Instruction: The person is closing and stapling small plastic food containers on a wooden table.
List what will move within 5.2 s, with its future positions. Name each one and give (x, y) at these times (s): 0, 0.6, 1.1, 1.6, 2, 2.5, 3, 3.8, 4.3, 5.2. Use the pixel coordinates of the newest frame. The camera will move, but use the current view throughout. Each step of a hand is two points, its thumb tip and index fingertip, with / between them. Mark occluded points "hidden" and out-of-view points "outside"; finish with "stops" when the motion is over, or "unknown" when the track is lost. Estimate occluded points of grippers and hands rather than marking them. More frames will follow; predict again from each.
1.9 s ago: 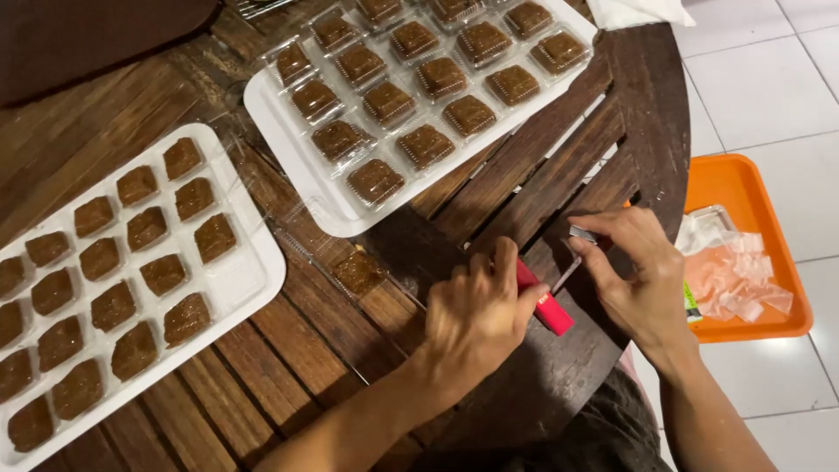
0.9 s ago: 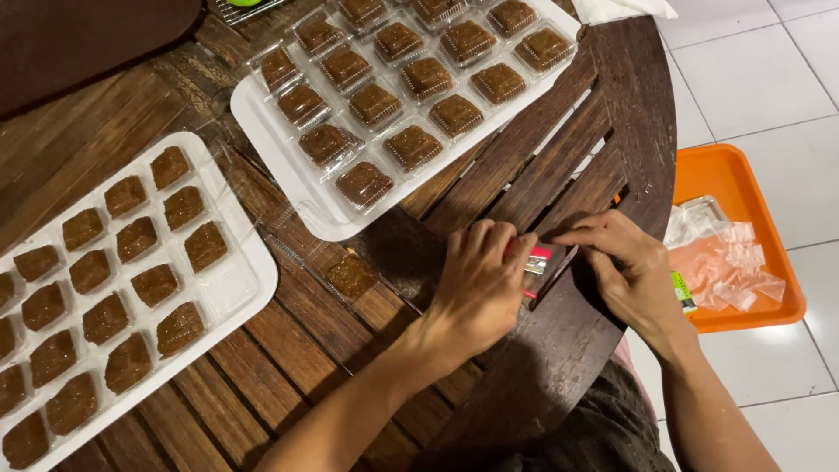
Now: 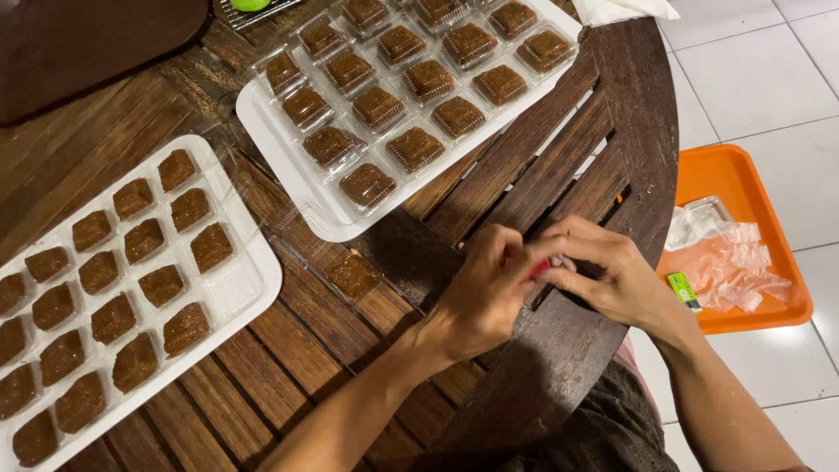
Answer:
red stapler: (540, 267) (508, 283) (535, 287) (551, 274) (542, 284) (541, 281) (528, 289) (546, 282) (548, 282) (529, 289)
strip of metal staples: hidden hidden hidden hidden hidden (559, 253) (559, 260) (559, 270) (558, 270) hidden
left hand: (532, 279)/(558, 242) (486, 260)/(469, 252) (487, 326)/(490, 287) (528, 294)/(526, 262) (557, 256)/(556, 257) (547, 259)/(537, 253) (545, 248)/(539, 252) (543, 272)/(545, 267) (544, 275)/(542, 269) (456, 341)/(465, 310)
right hand: (533, 275)/(519, 261) (552, 273)/(546, 265) (593, 273)/(579, 248) (614, 236)/(601, 206) (572, 266)/(560, 245) (564, 271)/(557, 247) (556, 260)/(560, 244) (566, 285)/(554, 271) (564, 287)/(553, 274) (586, 280)/(565, 244)

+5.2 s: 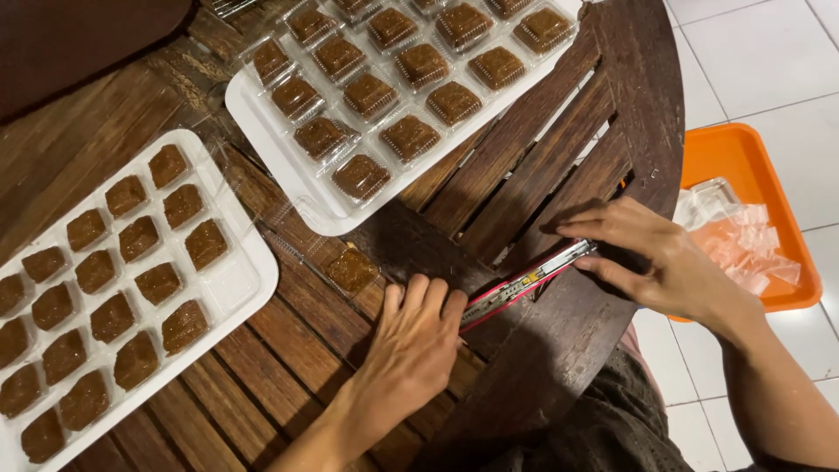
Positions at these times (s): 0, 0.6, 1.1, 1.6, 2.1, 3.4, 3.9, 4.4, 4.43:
red stapler: (524, 281) (559, 262) (559, 262) (577, 245) (595, 263) (573, 244) stops
clear plastic container with brown cake: (351, 271) (351, 271) (351, 271) (351, 271) (351, 271) (343, 265) (331, 272) (344, 267) (345, 268)
left hand: (452, 334)/(460, 303) (530, 284)/(560, 245) (526, 267)/(528, 264) (548, 261)/(542, 245) (311, 268)/(309, 247) (361, 282)/(312, 238) (273, 253)/(239, 222) (356, 290)/(332, 244) (358, 290)/(328, 242)
right hand: (582, 270)/(560, 233) (573, 288)/(554, 218) (580, 277)/(563, 216) (574, 280)/(555, 272) (608, 285)/(564, 236) (564, 278)/(559, 213) (570, 273)/(563, 215) (575, 272)/(560, 208) (573, 273)/(557, 207)

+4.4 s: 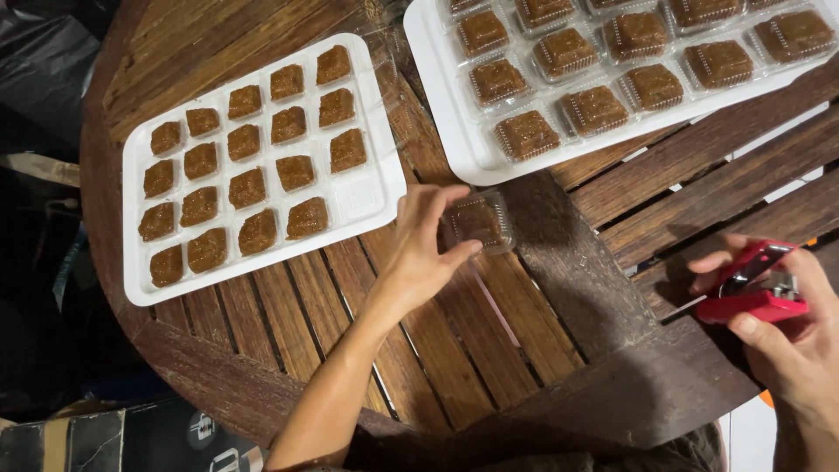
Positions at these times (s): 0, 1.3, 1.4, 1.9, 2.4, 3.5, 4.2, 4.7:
red stapler: (752, 288) (738, 224) (785, 229) (723, 277) (717, 281) (763, 269) (796, 122) (742, 104)
clear plastic container with brown cake: (478, 223) (662, 234) (682, 228) (709, 183) (709, 196) (691, 172) (719, 88) (664, 82)
left hand: (478, 249)/(466, 193) (645, 269)/(656, 185) (660, 265)/(675, 192) (688, 226)/(687, 146) (679, 237)/(693, 165) (659, 212)/(652, 146) (673, 241)/(686, 217) (679, 242)/(697, 227)
right hand: (735, 318)/(738, 242) (676, 237)/(704, 198) (723, 225)/(741, 189) (732, 288)/(693, 251) (722, 267)/(688, 254) (712, 240)/(730, 215) (742, 104)/(759, 99) (687, 86)/(720, 82)

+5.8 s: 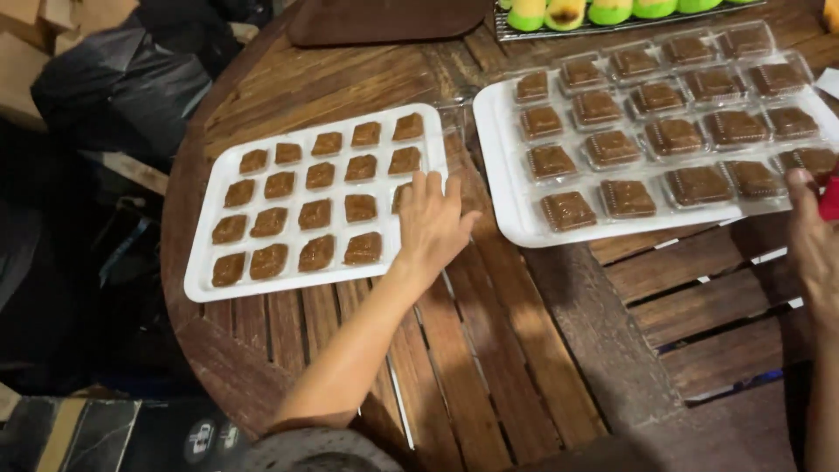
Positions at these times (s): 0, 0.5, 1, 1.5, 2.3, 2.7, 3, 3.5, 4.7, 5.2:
red stapler: (830, 197) (825, 216) (818, 247) (713, 326) (647, 381) (783, 392) (731, 395) (734, 385) (724, 370) (799, 380)
clear plastic container with brown cake: (402, 199) (418, 199) (499, 290) (572, 325) (613, 322) (670, 310) (732, 287) (745, 294) (734, 286) (741, 297)
left hand: (467, 205)/(450, 187) (454, 207)/(465, 209) (560, 323)/(557, 302) (565, 305)/(568, 292) (611, 301)/(600, 292) (659, 301)/(653, 271) (714, 282)/(710, 254) (728, 297)/(705, 258) (730, 313)/(701, 259) (732, 313)/(716, 274)

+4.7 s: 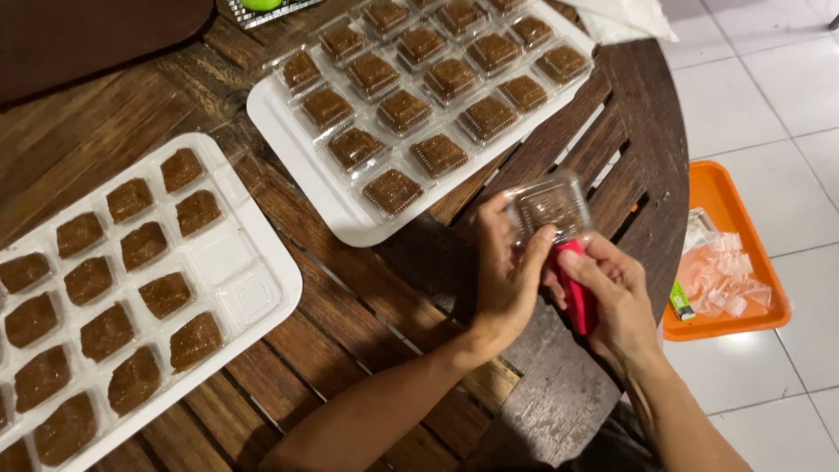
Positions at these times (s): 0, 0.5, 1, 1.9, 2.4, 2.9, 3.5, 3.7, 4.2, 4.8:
red stapler: (573, 282) (622, 260) (605, 93) (617, 193) (623, 246) (607, 297) (609, 287) (610, 274) (558, 346) (551, 327)
clear plastic container with brown cake: (548, 211) (558, 216) (549, 82) (521, 93) stops
clear plastic container with brown cake: (198, 211) (198, 211) (198, 211) (184, 219) (177, 223) (374, 294) (525, 302) (500, 310) (524, 299) (514, 294)
left hand: (556, 235)/(516, 194) (557, 237)/(532, 202) (565, 258)/(567, 231) (212, 204)/(197, 182) (207, 208)/(225, 186) (418, 342)/(431, 325) (528, 294)/(525, 283) (490, 269)/(475, 259) (502, 264)/(496, 261) (500, 285)/(498, 263)
right hand: (569, 255)/(558, 255) (587, 233)/(586, 217) (566, 84)/(584, 86) unknown

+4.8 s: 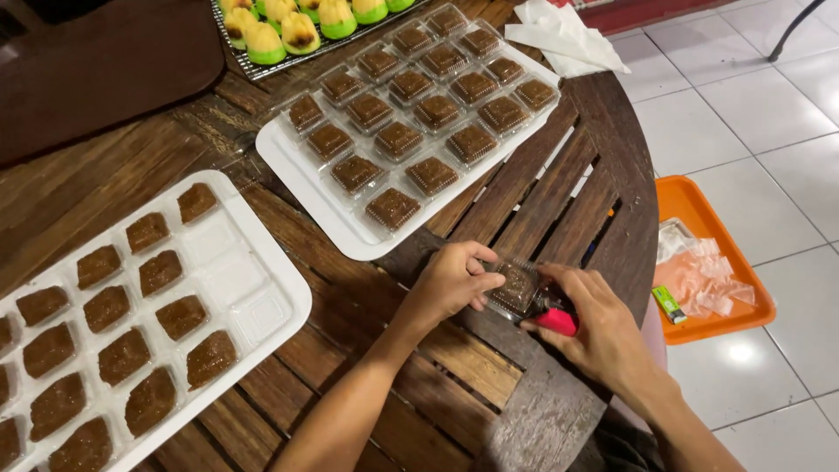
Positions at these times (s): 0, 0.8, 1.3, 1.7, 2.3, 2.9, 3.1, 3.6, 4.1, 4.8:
red stapler: (552, 315) (640, 261) (605, 266) (589, 270) (587, 270) (584, 273) (579, 271) (620, 258) (624, 229) (538, 54)
clear plastic container with brown cake: (515, 287) (556, 206) (560, 189) (566, 194) (566, 200) (564, 200) (562, 197) (564, 188) (581, 195) (514, 62)
left hand: (502, 278)/(498, 262) (544, 217)/(536, 180) (551, 205)/(538, 166) (561, 210)/(542, 170) (557, 217)/(544, 178) (559, 221)/(543, 183) (562, 220)/(541, 180) (557, 205)/(533, 168) (562, 214)/(537, 174) (561, 229)/(562, 215)
right hand: (525, 331)/(542, 270) (635, 232)/(604, 219) (617, 245)/(577, 226) (593, 245)/(559, 235) (587, 241)/(559, 237) (579, 243)/(564, 249) (577, 245)/(566, 253) (594, 236)/(593, 217) (596, 211)/(609, 194) (521, 64)/(543, 54)

